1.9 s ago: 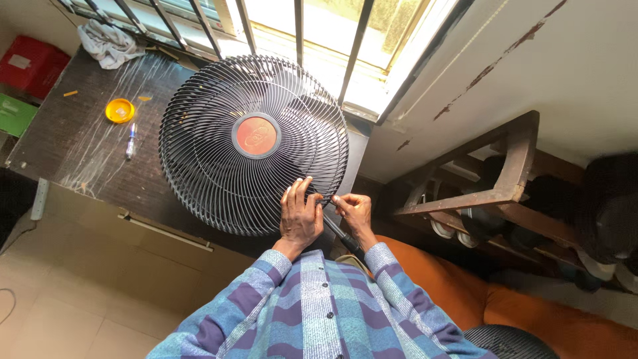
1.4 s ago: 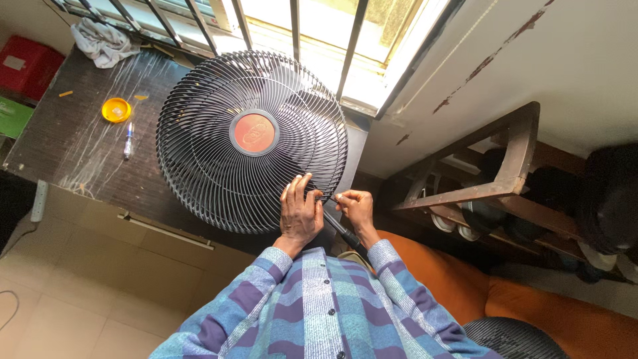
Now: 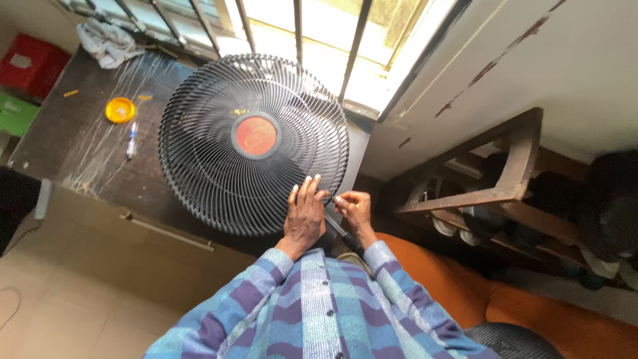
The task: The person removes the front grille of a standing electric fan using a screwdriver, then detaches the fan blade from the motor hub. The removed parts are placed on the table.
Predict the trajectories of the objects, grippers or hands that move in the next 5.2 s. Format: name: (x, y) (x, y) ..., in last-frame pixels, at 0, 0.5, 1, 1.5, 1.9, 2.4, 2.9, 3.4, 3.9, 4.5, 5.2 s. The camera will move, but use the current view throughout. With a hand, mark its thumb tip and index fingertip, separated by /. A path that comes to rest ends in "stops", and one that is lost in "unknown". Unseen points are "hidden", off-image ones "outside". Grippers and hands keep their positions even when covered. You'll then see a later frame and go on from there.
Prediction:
metal screwdriver shaft: (334, 197) (339, 198) hidden hidden hidden hidden (339, 196) (341, 198) (358, 203) (359, 204) (340, 199)

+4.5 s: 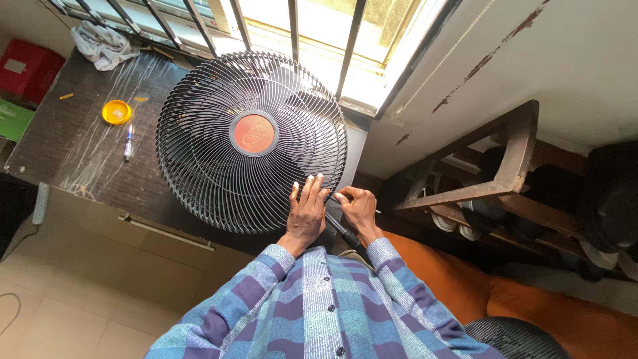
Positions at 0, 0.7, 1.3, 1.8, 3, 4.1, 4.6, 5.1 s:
metal screwdriver shaft: (353, 201) (334, 197) (349, 206) (350, 207) (334, 197) stops
right hand: (337, 194)/(339, 194) (335, 196)/(334, 198) (336, 195)/(337, 198) (335, 195)/(337, 196) (337, 195)/(335, 201) (336, 197)/(336, 206) (334, 195)/(335, 203) (334, 195)/(335, 201)

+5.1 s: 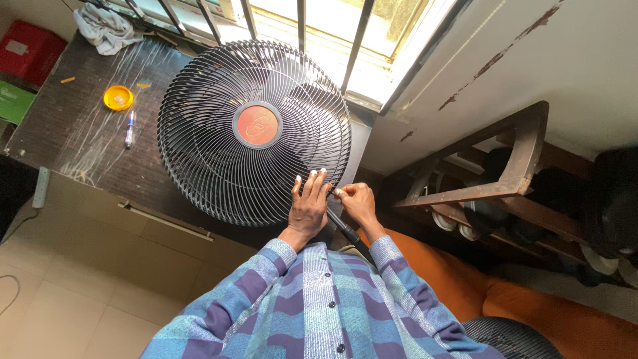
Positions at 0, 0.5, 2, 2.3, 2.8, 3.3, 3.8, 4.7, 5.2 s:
metal screwdriver shaft: (334, 191) (334, 191) (356, 200) stops

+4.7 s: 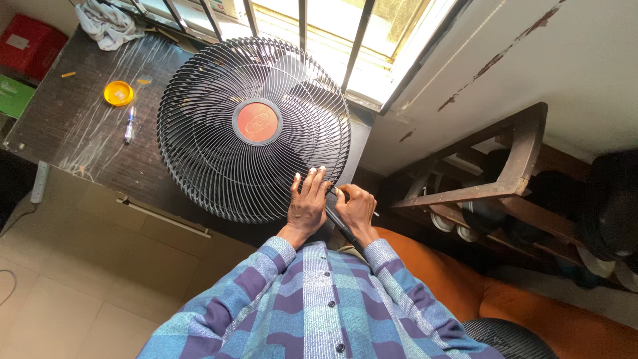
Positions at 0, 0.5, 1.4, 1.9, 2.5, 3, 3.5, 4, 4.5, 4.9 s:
metal screwdriver shaft: (354, 201) (354, 199) (352, 202) (333, 191) (332, 190) (331, 189) (331, 191) (332, 188) (332, 188) (355, 198)

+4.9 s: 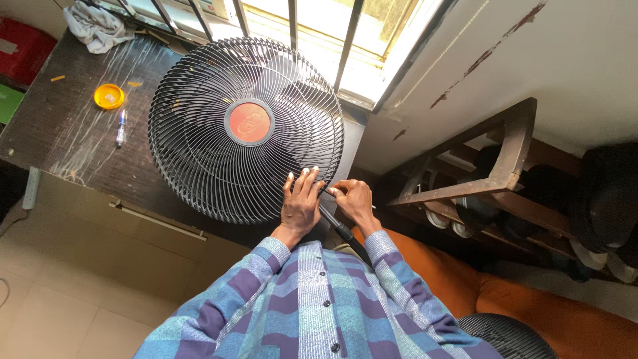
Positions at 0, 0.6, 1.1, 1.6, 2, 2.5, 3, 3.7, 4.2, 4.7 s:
metal screwdriver shaft: (350, 197) (348, 200) (326, 187) (348, 202) (341, 198) (333, 193) (328, 189) (223, 212) (71, 260) (23, 192)
left hand: (318, 198)/(320, 180) (318, 197)/(321, 181) (319, 197)/(321, 181) (318, 199)/(318, 172) (319, 199)/(319, 174) (320, 199)/(318, 175) (316, 198)/(312, 170) (200, 218)/(216, 208) (57, 254)/(75, 250) (10, 203)/(30, 205)
right hand: (331, 189)/(332, 187) (331, 189)/(331, 188) (326, 187)/(329, 196) (320, 182)/(331, 201) (322, 183)/(330, 200) (339, 187)/(328, 197) (333, 194)/(322, 198) (230, 213)/(222, 221) (72, 258)/(70, 268) (14, 203)/(20, 200)

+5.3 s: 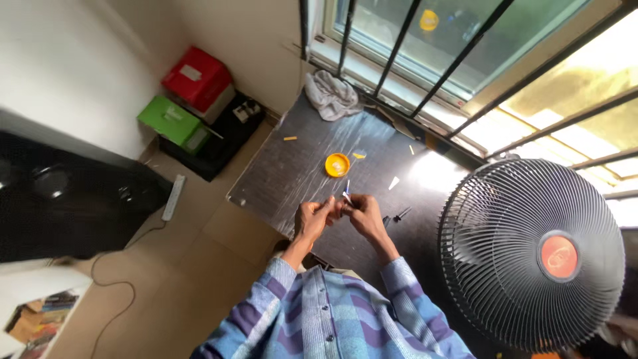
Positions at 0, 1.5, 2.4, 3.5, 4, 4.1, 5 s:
metal screwdriver shaft: (347, 197) (396, 230) (366, 186) (376, 190) (364, 190) (355, 197) (353, 209)
black screwdriver handle: (386, 220) (392, 235) (361, 180) (366, 180) (360, 179) (358, 179) (351, 190)
left hand: (332, 199)/(337, 213) (331, 190)/(332, 192) (358, 163)/(362, 171) (370, 174)/(368, 181) (361, 173)/(360, 180) (356, 180)/(356, 182) (339, 198)/(344, 198)
right hand: (340, 205)/(339, 208) (385, 228)/(390, 235) (368, 200)/(368, 193) (380, 198)/(381, 196) (365, 195)/(366, 192) (355, 203)/(354, 204) (359, 224)/(360, 220)

